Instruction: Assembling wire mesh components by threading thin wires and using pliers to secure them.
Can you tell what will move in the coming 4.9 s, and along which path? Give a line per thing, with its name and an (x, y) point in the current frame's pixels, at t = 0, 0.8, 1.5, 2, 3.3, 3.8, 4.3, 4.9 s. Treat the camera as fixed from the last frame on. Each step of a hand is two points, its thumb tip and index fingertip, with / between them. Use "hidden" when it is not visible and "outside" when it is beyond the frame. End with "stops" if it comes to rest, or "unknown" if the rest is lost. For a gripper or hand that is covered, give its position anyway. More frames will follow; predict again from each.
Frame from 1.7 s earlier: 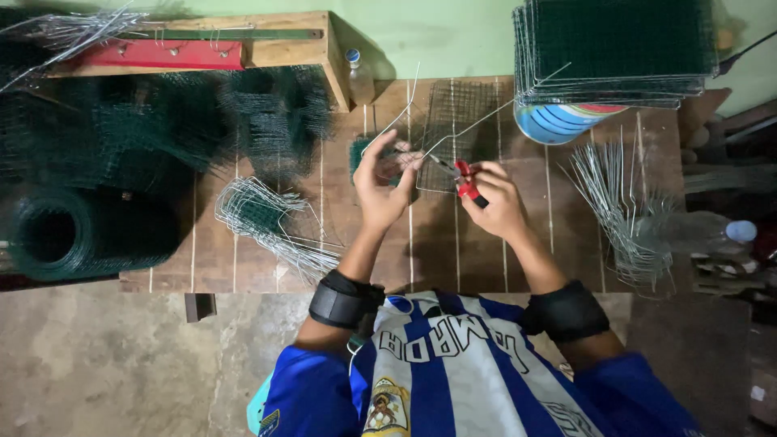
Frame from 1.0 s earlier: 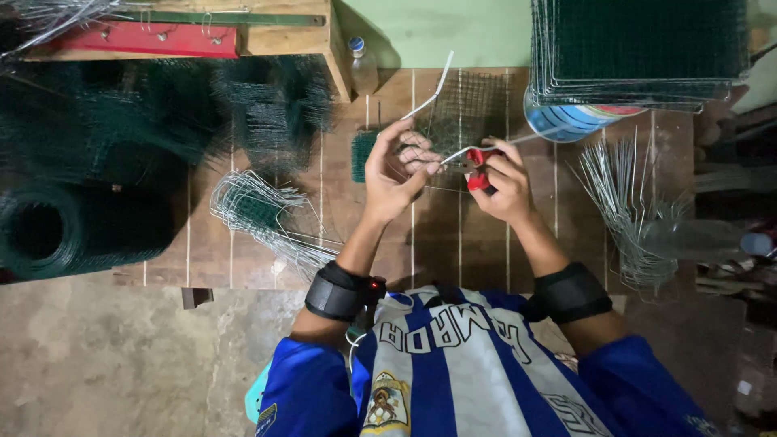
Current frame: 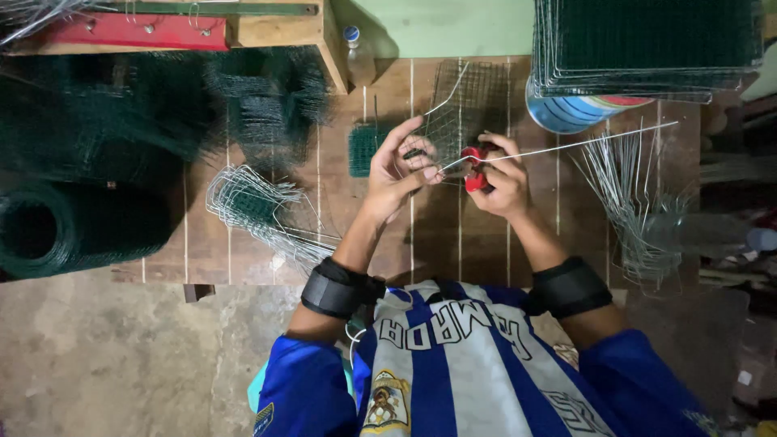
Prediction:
red-handled pliers: (471, 170) (471, 180) (485, 193) (491, 201) (492, 194) (492, 194) (492, 194) (485, 203)
bent wire frame with mesh piece: (447, 127) (445, 129) (429, 140) (432, 142) (461, 118) (474, 129) (501, 133) (475, 130)
left hand: (433, 175)/(419, 119) (432, 175)/(419, 129) (424, 161)/(415, 134) (417, 148)/(403, 124) (457, 159)/(454, 139) (466, 167)/(469, 150) (490, 172)/(494, 155) (468, 165)/(467, 150)
right hand: (470, 172)/(474, 166) (471, 186)/(475, 184) (480, 205)/(495, 185) (482, 216)/(499, 190) (476, 146)/(473, 149) (483, 171)/(480, 160) (503, 166)/(505, 173) (478, 220)/(489, 210)

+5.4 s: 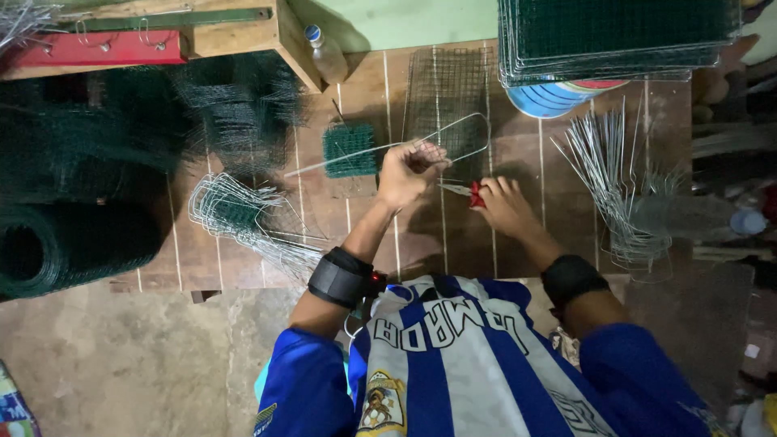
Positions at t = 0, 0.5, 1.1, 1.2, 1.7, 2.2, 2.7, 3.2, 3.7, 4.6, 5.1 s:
red-handled pliers: (474, 193) (469, 176) (452, 158) (450, 159) (451, 162) (450, 168) (449, 170) (455, 167) (462, 163) (467, 161) (464, 169)
bent wire frame with mesh piece: (443, 137) (430, 118) (400, 93) (400, 95) (401, 95) (404, 100) (413, 111) (418, 106) (428, 109) stops
left hand: (446, 164)/(442, 156) (442, 149)/(430, 148) (410, 131)/(400, 121) (410, 131)/(398, 121) (411, 133)/(401, 121) (412, 138)/(405, 124) (411, 140)/(407, 130) (413, 147)/(408, 126) (417, 158)/(417, 132) (426, 159)/(425, 134) (431, 153)/(420, 135)
right hand: (476, 210)/(482, 193) (472, 191)/(479, 177) (455, 171)/(460, 165) (453, 173)/(459, 168) (442, 178)/(457, 170) (445, 183)/(458, 175) (444, 185)/(459, 183) (447, 186)/(457, 177) (458, 179)/(471, 166) (462, 178)/(478, 164) (456, 181)/(468, 175)

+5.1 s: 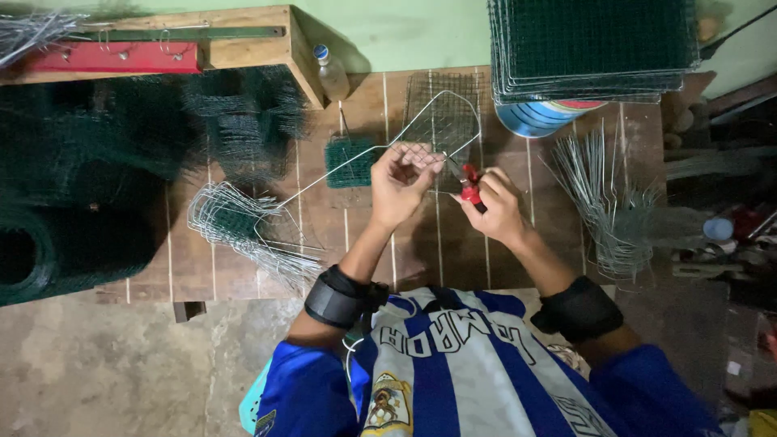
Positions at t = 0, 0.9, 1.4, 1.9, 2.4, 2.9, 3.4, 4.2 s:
red-handled pliers: (469, 183) (477, 175) (476, 180) (467, 188) (480, 179) (484, 183) (485, 185) (476, 193)
bent wire frame with mesh piece: (437, 126) (436, 125) (436, 125) (437, 128) (454, 129) (462, 142) (469, 148) (458, 141)
left hand: (436, 168)/(426, 151) (436, 167)/(427, 147) (437, 164)/(427, 147) (435, 158)/(427, 146) (440, 175)/(427, 120) (444, 188)/(441, 128) (449, 191)/(447, 138) (445, 181)/(437, 142)
right hand: (458, 196)/(469, 190) (469, 186)/(484, 179) (468, 188)/(481, 186) (459, 202)/(466, 195) (469, 190)/(481, 181) (471, 196)/(488, 181) (473, 195)/(486, 180) (459, 213)/(475, 202)

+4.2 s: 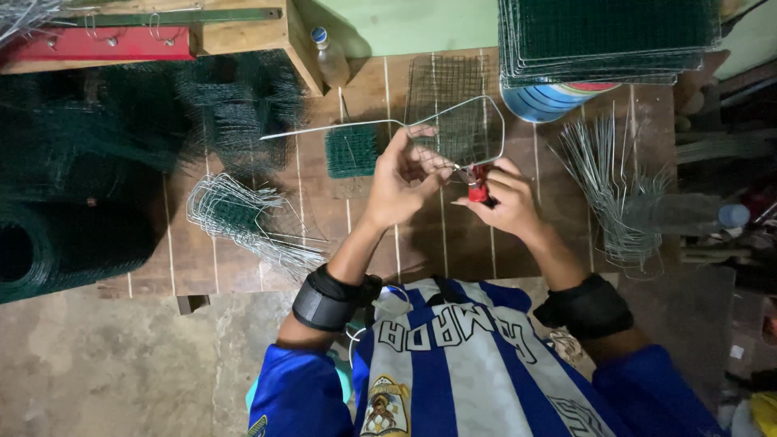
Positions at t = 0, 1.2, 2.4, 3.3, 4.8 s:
red-handled pliers: (476, 185) (443, 216) (429, 223) stops
bent wire frame with mesh piece: (456, 131) (409, 124) (408, 104) (431, 103) (434, 103)
left hand: (444, 173)/(435, 132) (411, 165)/(387, 135) (347, 132)/(391, 114) (388, 144)/(393, 139) (395, 143)/(395, 129)
right hand: (459, 205)/(475, 193) (452, 234)/(452, 223) (418, 179)/(411, 172) (461, 154)/(450, 154) (460, 149)/(452, 151)

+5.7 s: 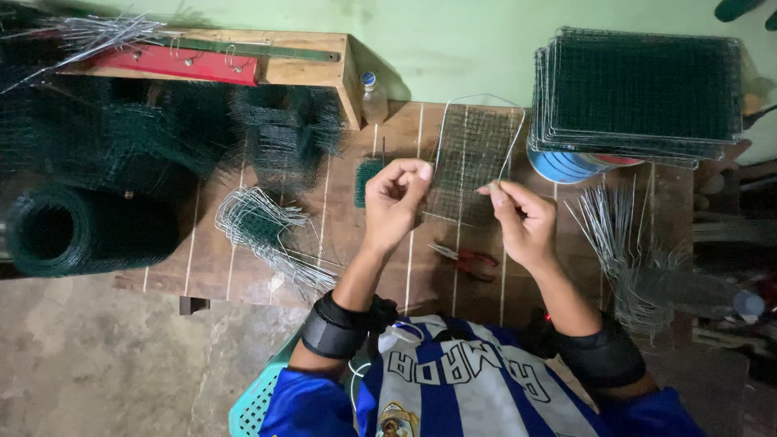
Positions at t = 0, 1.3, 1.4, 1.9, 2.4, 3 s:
left hand: (424, 173)/(430, 172) (441, 177)/(433, 189) (439, 176)/(433, 188) (451, 186)/(445, 196) (451, 185)/(445, 195) (439, 181)/(442, 170)
right hand: (495, 193)/(487, 185) (501, 184)/(503, 171) (506, 186)/(499, 173) (501, 187)/(496, 188) (513, 186)/(503, 188) (490, 189)/(496, 204)

